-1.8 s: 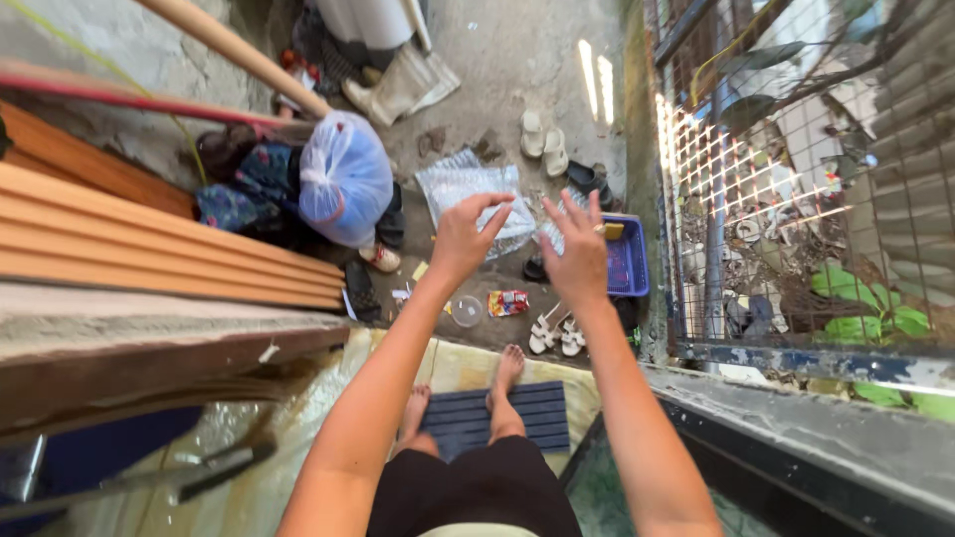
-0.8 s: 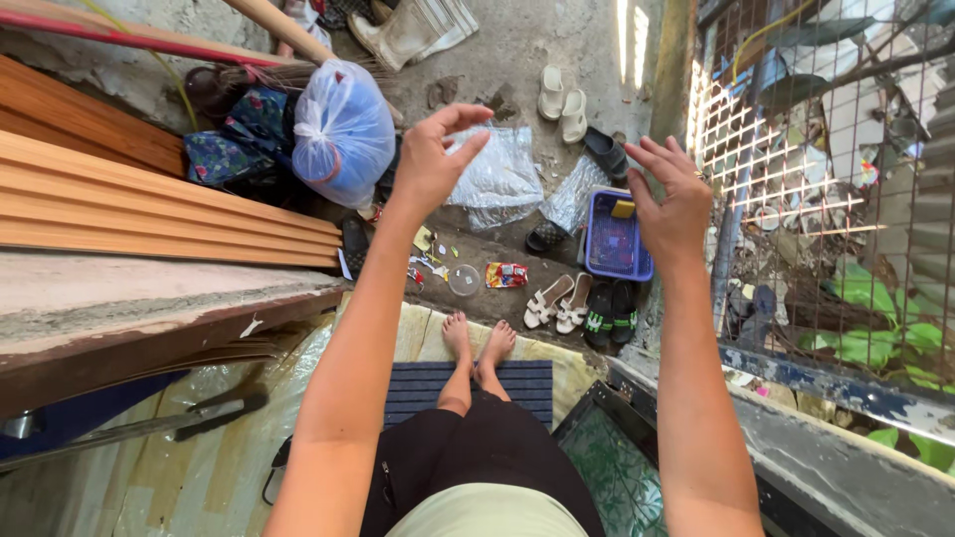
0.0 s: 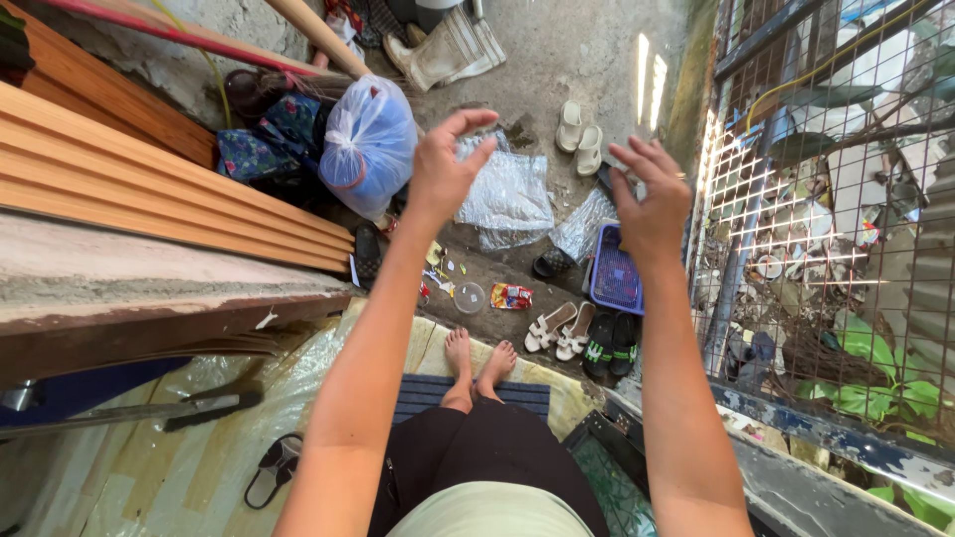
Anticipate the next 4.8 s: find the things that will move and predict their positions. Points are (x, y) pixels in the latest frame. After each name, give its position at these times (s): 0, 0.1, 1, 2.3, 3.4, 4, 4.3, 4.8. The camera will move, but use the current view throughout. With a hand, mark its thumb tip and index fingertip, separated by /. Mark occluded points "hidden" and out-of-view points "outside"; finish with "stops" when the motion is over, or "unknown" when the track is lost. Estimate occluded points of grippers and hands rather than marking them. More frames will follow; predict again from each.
left hand: (494, 142)/(493, 118) (510, 153)/(503, 122) (611, 109)/(598, 68) outside outside outside outside outside/(572, 15)
right hand: (612, 170)/(612, 146) (581, 170)/(584, 144) (620, 116)/(609, 93) outside outside outside outside outside

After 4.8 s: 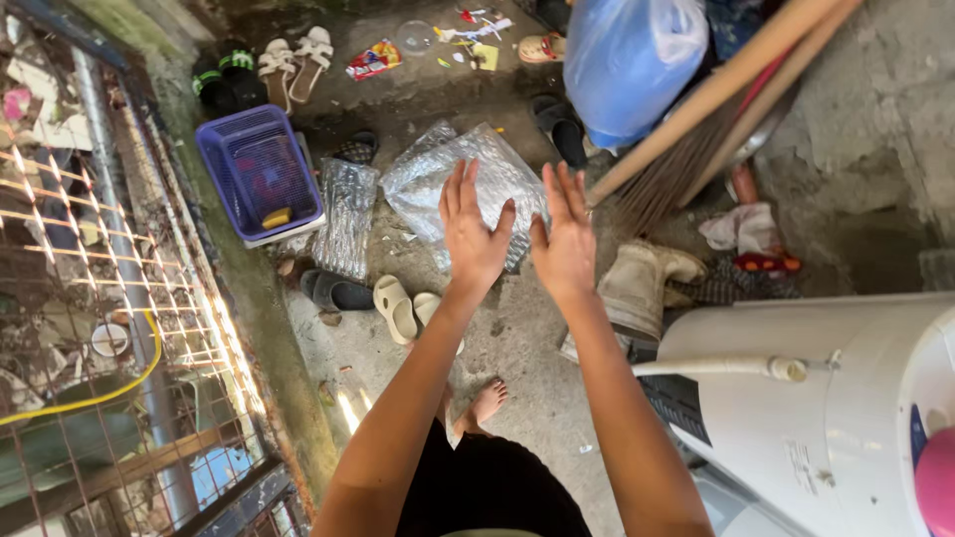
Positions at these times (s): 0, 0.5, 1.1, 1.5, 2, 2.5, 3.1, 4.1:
bunch of clear plastic bags: (445, 191) (445, 191) (445, 191) (445, 191) (445, 191) (445, 191) (445, 191) (471, 191)
left hand: (510, 205)/(473, 161) (460, 211)/(423, 176) (422, 222)/(392, 192) (357, 209)/(329, 180) (286, 178)/(279, 173) (282, 149)/(277, 148) (390, 179)/(382, 173) (370, 183)/(368, 181)
right hand: (539, 216)/(550, 164) (496, 220)/(496, 169) (434, 230)/(412, 189) (365, 219)/(355, 176) (409, 190)/(409, 183) (403, 158)/(405, 153) (431, 155)/(431, 150) (422, 168)/(421, 166)

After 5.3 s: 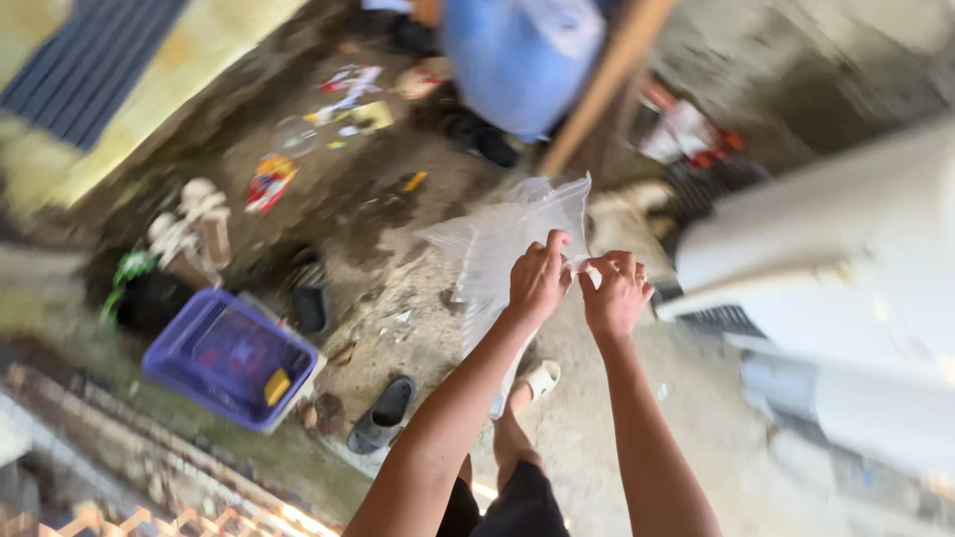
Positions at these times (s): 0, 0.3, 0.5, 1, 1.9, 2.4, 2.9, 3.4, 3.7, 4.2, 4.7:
bunch of clear plastic bags: (500, 254) (621, 314) (689, 372) outside outside outside outside outside outside outside outside
left hand: (566, 271)/(564, 244) (688, 362)/(704, 332) (772, 439)/(798, 414) outside outside outside outside outside outside outside outside
right hand: (581, 277)/(589, 266) (700, 374)/(712, 368) (777, 452)/(803, 450) outside outside outside outside outside outside outside outside

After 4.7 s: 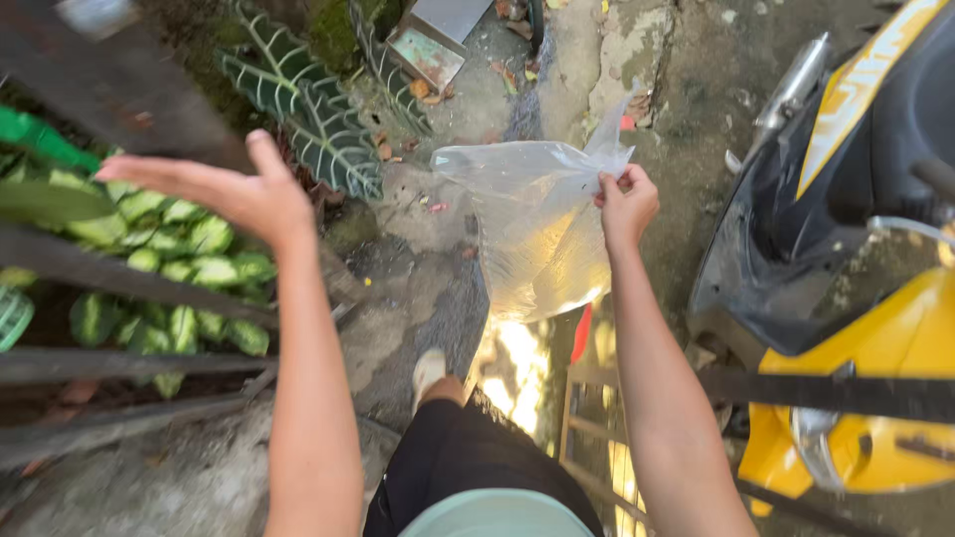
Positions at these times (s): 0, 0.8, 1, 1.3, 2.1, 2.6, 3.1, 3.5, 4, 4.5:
bunch of clear plastic bags: (537, 224) (583, 55) (637, 16) outside outside (783, 74) (719, 166) (734, 189) (741, 217) (716, 235)
black metal barred gate: (104, 246) hidden hidden hidden hidden hidden hidden hidden hidden (553, 196)
left hand: (246, 143)/(125, 181) (585, 13)/outside outside outside outside (827, 71)/(837, 70) (790, 184)/(810, 186) (774, 210)/(794, 208) (763, 248)/(774, 250) (746, 254)/(755, 266)
right hand: (603, 177)/(607, 179) (624, 7)/(628, 1) outside outside outside (825, 83)/(831, 95) (781, 203)/(785, 209) (780, 225)/(785, 226) (782, 232)/(815, 233) (721, 282)/(731, 287)

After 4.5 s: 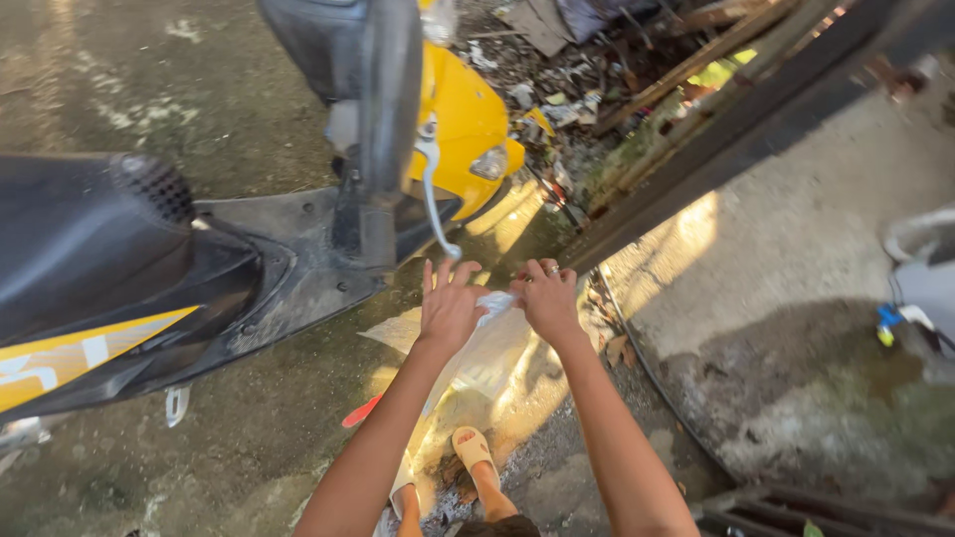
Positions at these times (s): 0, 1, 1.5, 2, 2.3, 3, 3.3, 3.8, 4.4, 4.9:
bunch of clear plastic bags: (477, 351) (438, 412) outside outside outside outside hidden outside outside outside
left hand: (484, 312)/(485, 295) (397, 357)/(384, 357) outside outside outside unknown
right hand: (517, 305)/(514, 294) (429, 351)/(430, 317) outside outside outside outside outside outside outside outside

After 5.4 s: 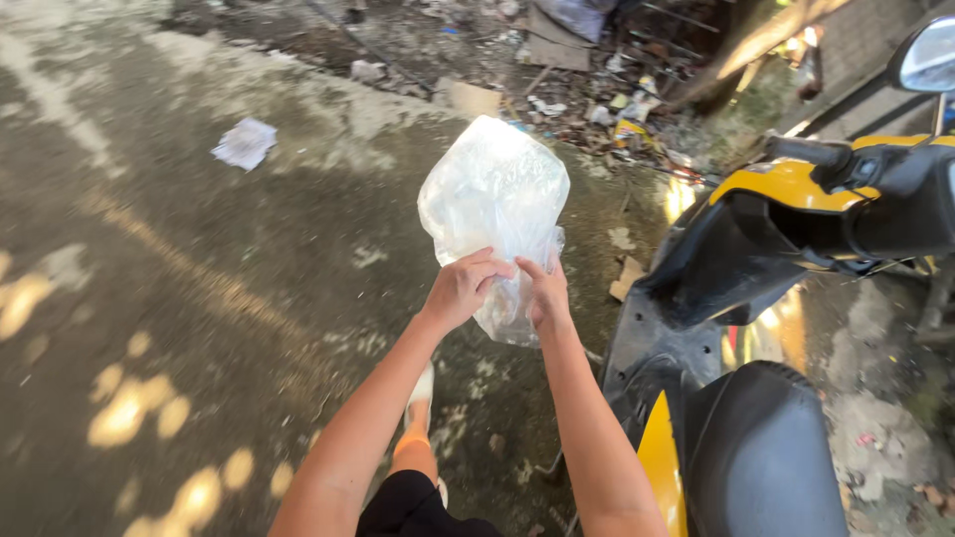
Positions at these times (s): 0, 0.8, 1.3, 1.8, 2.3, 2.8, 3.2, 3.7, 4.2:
bunch of clear plastic bags: (495, 216) (605, 10) outside outside outside outside outside outside outside
left hand: (491, 276)/(506, 271) outside/(543, 9) outside outside outside outside outside outside outside
right hand: (516, 258)/(531, 234) (624, 48)/(626, 47) outside outside outside outside outside outside outside

